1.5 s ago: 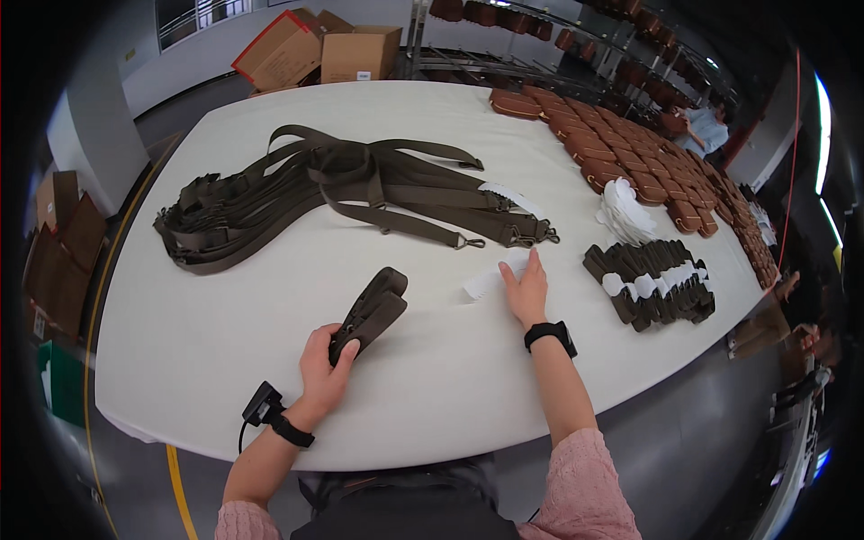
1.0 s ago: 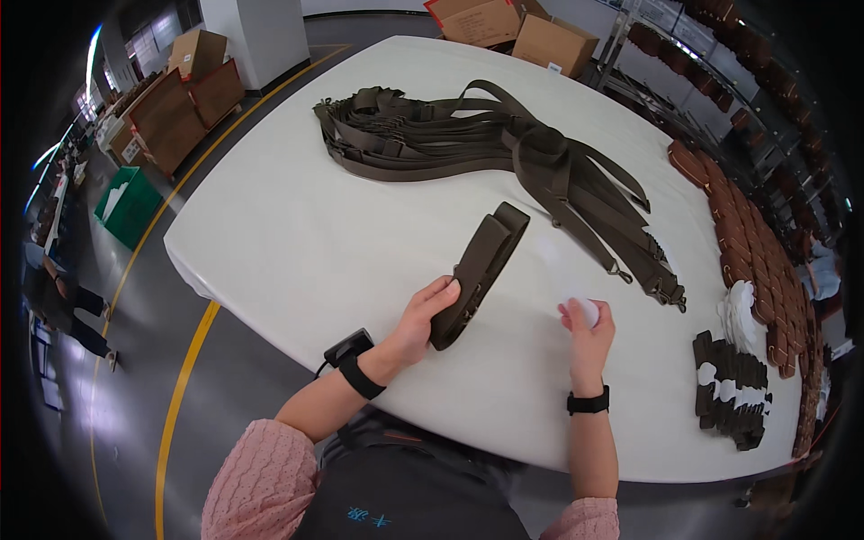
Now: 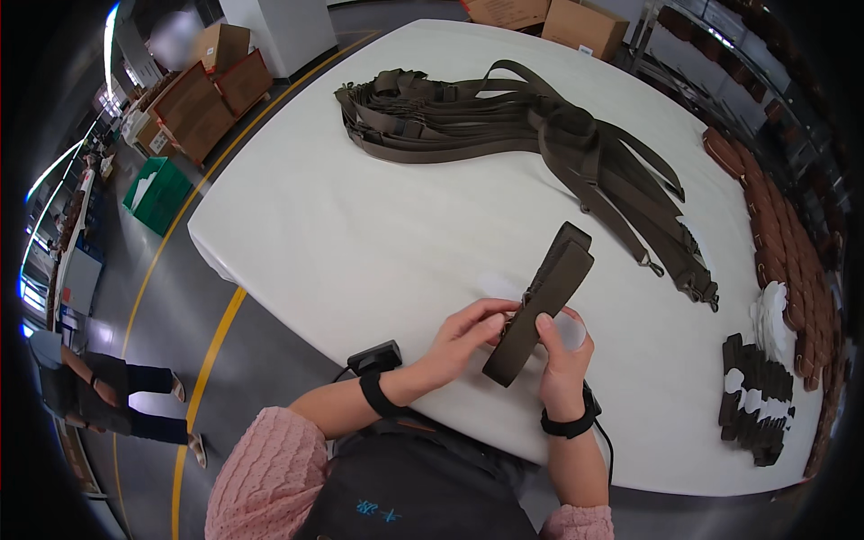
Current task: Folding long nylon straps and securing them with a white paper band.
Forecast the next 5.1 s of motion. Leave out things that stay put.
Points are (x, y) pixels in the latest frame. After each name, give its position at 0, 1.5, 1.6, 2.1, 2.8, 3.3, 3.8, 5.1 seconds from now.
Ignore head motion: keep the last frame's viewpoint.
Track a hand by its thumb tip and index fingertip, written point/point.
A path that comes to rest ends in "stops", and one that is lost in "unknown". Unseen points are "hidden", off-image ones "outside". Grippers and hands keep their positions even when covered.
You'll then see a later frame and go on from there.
olive nylon strap: (540, 304) (516, 318) (516, 318) (515, 319) (522, 326) (521, 345) (519, 347) (556, 362)
white paper band: (559, 324) (529, 328) (529, 328) (524, 327) (524, 330) (524, 349) (521, 354) (562, 378)
left hand: (492, 316)/(505, 303) (523, 314)/(521, 309) (523, 316)/(521, 311) (524, 318)/(521, 314) (523, 317)/(514, 315) (524, 335)/(514, 334) (523, 337)/(512, 337) (499, 365)/(511, 356)
right hand: (542, 315)/(542, 304) (550, 321)/(543, 332) (549, 320)/(543, 333) (550, 310)/(542, 326) (529, 331)/(522, 348) (533, 358)/(527, 371) (523, 361)/(534, 344) (555, 399)/(585, 362)

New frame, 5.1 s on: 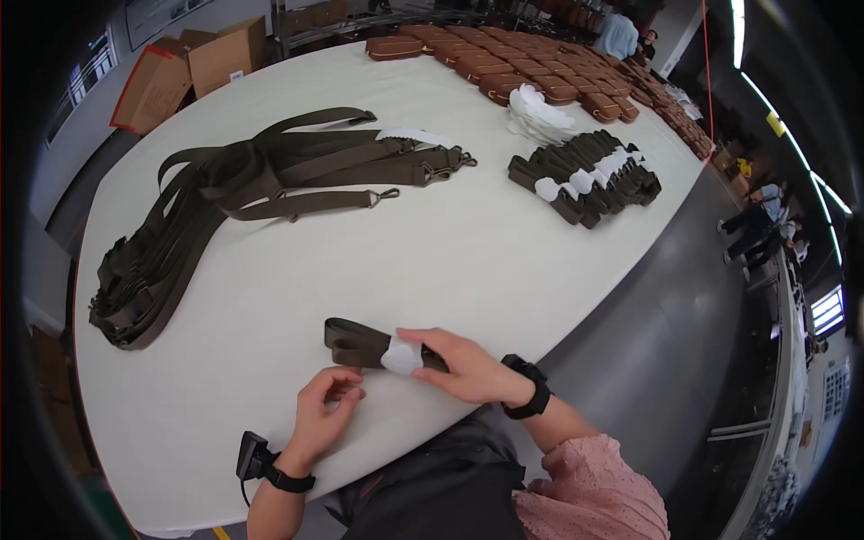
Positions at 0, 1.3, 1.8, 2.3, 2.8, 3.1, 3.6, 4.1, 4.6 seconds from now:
left hand: (357, 392)/(356, 378) (364, 387)/(368, 379) (377, 385)/(380, 376) (375, 392)/(379, 384) (366, 388)/(370, 379) (378, 387)/(383, 379) (377, 382)/(381, 373) (276, 366)/(273, 350) (165, 347)/(157, 335)
right hand: (418, 370)/(404, 325) (528, 227)/(539, 172) outside unknown

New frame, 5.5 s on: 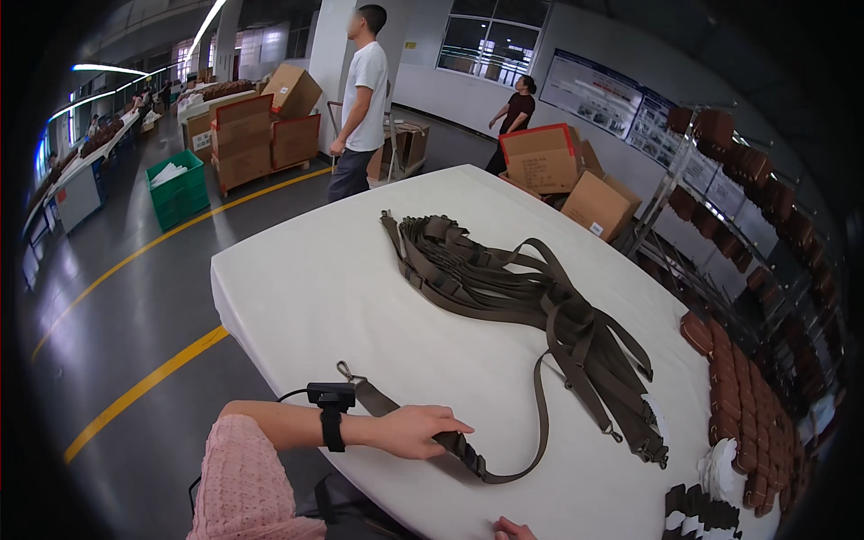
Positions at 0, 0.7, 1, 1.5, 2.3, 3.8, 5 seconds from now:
olive nylon strap: (520, 472) (530, 453) (583, 443) (496, 441) (482, 436) (461, 462) (405, 389)
left hand: (441, 454)/(466, 436) (470, 532)/(513, 515) (477, 531)/(518, 513) outside/(516, 526) (474, 527)/(495, 517) (443, 516)/(454, 521) (529, 488)/(534, 491)
right hand: (500, 537)/(504, 522) (501, 521)/(497, 505) (589, 514)/(578, 516) outside (482, 538)/(488, 527) (598, 535)/(581, 531) (557, 514)/(546, 497)

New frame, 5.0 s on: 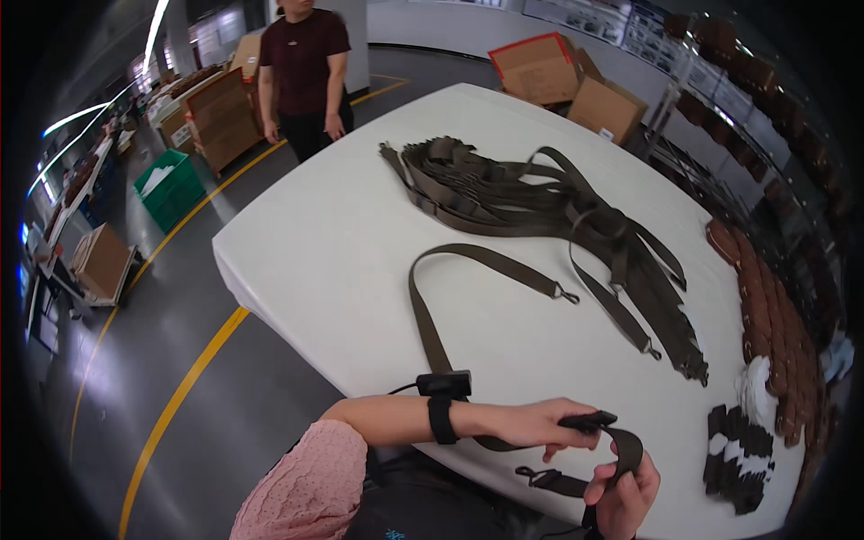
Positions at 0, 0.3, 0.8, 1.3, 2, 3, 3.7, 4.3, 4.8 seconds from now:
olive nylon strap: (432, 344) (444, 336) (443, 341) (451, 347) (439, 348) (445, 347) (564, 426) (571, 424) (578, 419)
left hand: (590, 441)/(594, 441) (575, 404)/(571, 440) (557, 427)/(571, 412) (562, 410)/(562, 427) (558, 434)/(561, 427) (560, 379)/(561, 421) (564, 395)/(575, 443) (562, 393)/(574, 448) (567, 435)/(555, 456)
right hand: (625, 472)/(610, 450) (661, 443)/(648, 430) (645, 446)/(628, 437) (646, 447)/(630, 435) (630, 435)/(622, 417) (599, 455)/(600, 449) (608, 416)/(609, 418) (614, 417)/(615, 416) (616, 413)/(620, 411)

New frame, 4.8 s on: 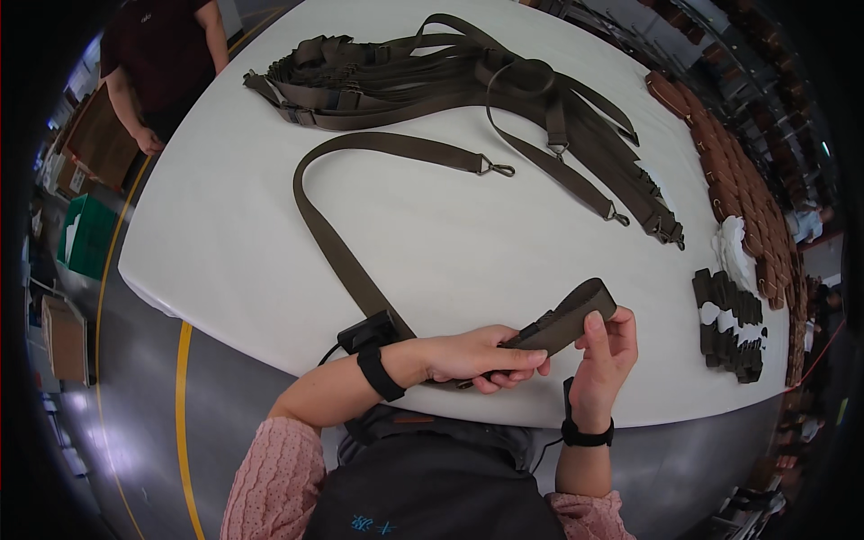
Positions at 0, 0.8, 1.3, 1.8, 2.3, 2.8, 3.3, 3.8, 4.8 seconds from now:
olive nylon strap: (553, 328) (576, 229) (483, 271) (494, 353) (467, 426) (508, 379) (508, 277) (440, 264) (523, 337)
left hand: (545, 353)/(537, 377) (556, 253)/(587, 308) (463, 291)/(468, 319) (468, 405)/(459, 404) (455, 450)/(440, 455) (503, 389)/(529, 327) (535, 328)/(532, 289) (396, 188)/(454, 236) (498, 370)/(494, 340)
right hand: (600, 314)/(603, 309) (538, 375)/(489, 361) (578, 465)/(621, 417) (675, 243)/(671, 241) (468, 439)/(487, 421) (511, 362)/(507, 374) (547, 300)/(537, 277) (496, 314)/(453, 334) (582, 368)/(560, 375)

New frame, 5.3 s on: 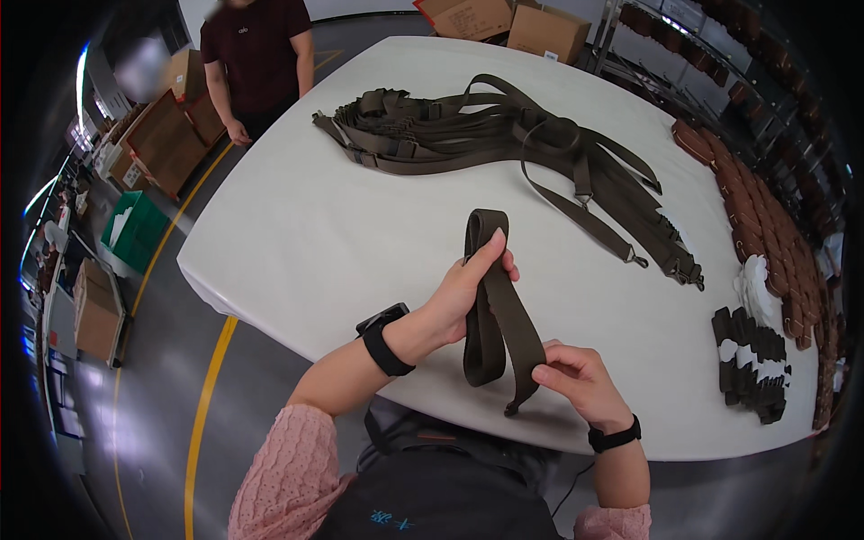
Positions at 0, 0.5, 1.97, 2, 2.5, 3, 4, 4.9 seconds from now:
olive nylon strap: (491, 300) (511, 325) (498, 314) (497, 313) (488, 315) (505, 341) (573, 319) (574, 319)
left hand: (502, 234)/(517, 265) (504, 273)/(528, 311) (485, 257)/(508, 286) (487, 258)/(507, 285) (498, 292)/(502, 285) (480, 341)/(496, 307) (551, 327)/(555, 304) (556, 329)/(553, 306)
right hand: (535, 367)/(530, 370) (612, 322)/(581, 314) (540, 358)/(534, 362) (534, 360)/(530, 365) (513, 349)/(498, 350) (542, 374)/(548, 364) (593, 333)/(594, 316) (683, 256)/(693, 246)

